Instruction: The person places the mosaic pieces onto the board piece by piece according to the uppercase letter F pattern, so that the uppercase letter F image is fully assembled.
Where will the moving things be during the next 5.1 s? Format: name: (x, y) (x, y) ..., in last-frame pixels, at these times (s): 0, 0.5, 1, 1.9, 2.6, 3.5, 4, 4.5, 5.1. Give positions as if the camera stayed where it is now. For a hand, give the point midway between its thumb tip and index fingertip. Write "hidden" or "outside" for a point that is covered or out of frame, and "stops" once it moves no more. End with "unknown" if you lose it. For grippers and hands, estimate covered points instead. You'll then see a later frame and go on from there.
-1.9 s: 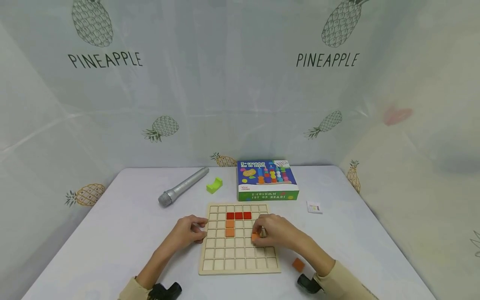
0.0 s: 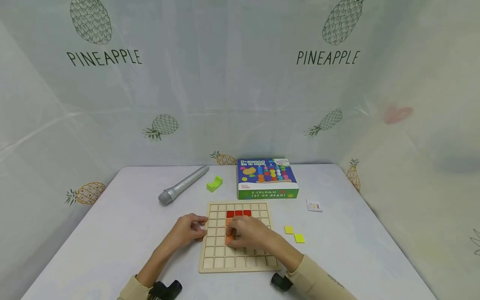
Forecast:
orange square mosaic tile: (298, 263) (298, 263) (298, 263) (298, 264) (295, 261) (253, 250) (234, 249) (230, 250) (230, 251)
right hand: (228, 244) (252, 243) (282, 256) (298, 271) (296, 267) (253, 257) (232, 255) (229, 255) (234, 251)

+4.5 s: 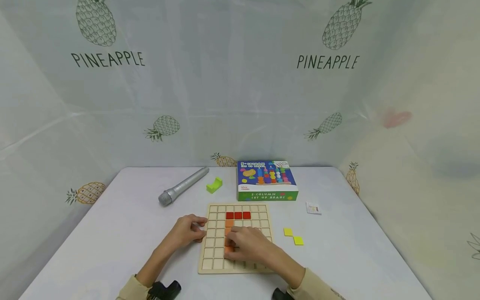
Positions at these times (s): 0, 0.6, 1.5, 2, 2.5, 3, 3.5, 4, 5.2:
yellow square mosaic tile: (288, 232) (288, 232) (288, 231) (288, 232) (288, 232) (274, 229) (251, 229) (241, 230) (239, 232)
right hand: (228, 255) (232, 251) (288, 236) (291, 237) (291, 237) (276, 233) (252, 235) (242, 235) (243, 235)

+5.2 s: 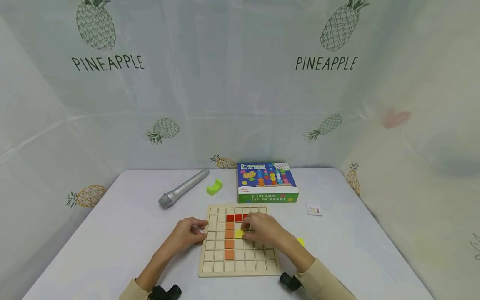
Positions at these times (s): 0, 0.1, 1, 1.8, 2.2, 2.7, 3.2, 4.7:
yellow square mosaic tile: (301, 242) (301, 242) (301, 242) (300, 242) (299, 241) (299, 241) (286, 236) (249, 232)
right hand: (243, 237) (247, 236) (296, 241) (303, 247) (303, 247) (302, 247) (289, 241) (250, 238)

